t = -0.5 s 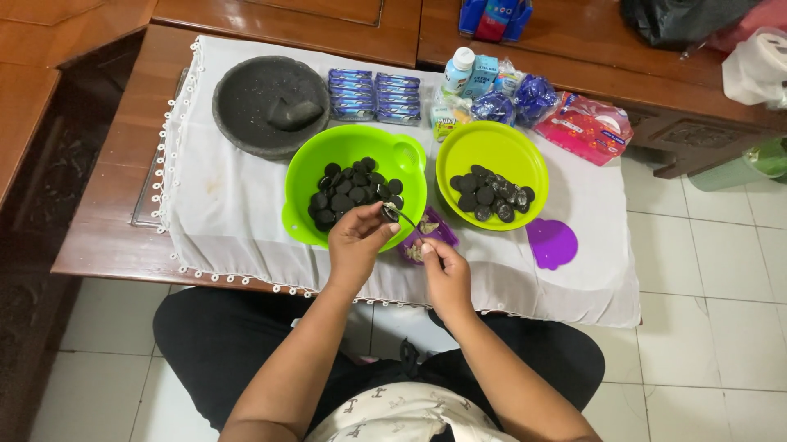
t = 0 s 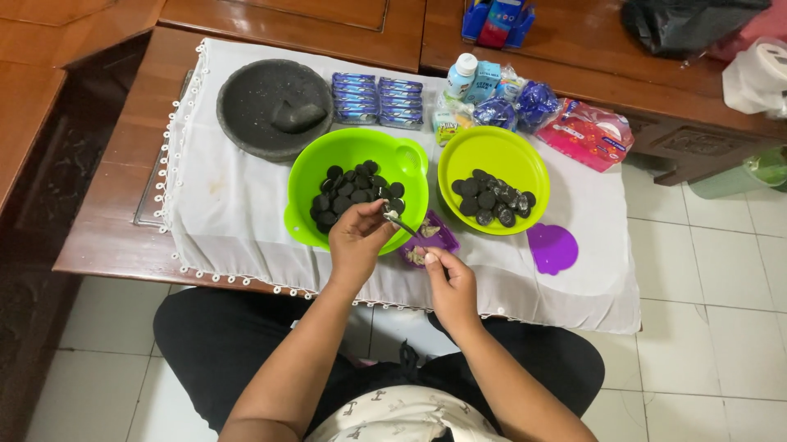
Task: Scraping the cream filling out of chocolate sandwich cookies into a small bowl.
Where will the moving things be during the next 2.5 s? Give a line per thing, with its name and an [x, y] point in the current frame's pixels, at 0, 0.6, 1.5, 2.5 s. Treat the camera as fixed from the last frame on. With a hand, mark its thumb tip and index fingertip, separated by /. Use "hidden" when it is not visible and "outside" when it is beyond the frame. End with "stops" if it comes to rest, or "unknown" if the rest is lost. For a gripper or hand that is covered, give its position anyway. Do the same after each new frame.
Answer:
chocolate sandwich cookie half: [387, 212] [390, 216] [408, 235] [464, 199]
small metal scraping utensil: [409, 230] [415, 224] [425, 216] [506, 212]
left hand: [392, 226]/[384, 206] [394, 229]/[384, 211] [410, 250]/[403, 230] [468, 210]/[463, 186]
right hand: [427, 255]/[420, 250] [434, 254]/[425, 248] [439, 245]/[436, 239] [511, 238]/[503, 233]

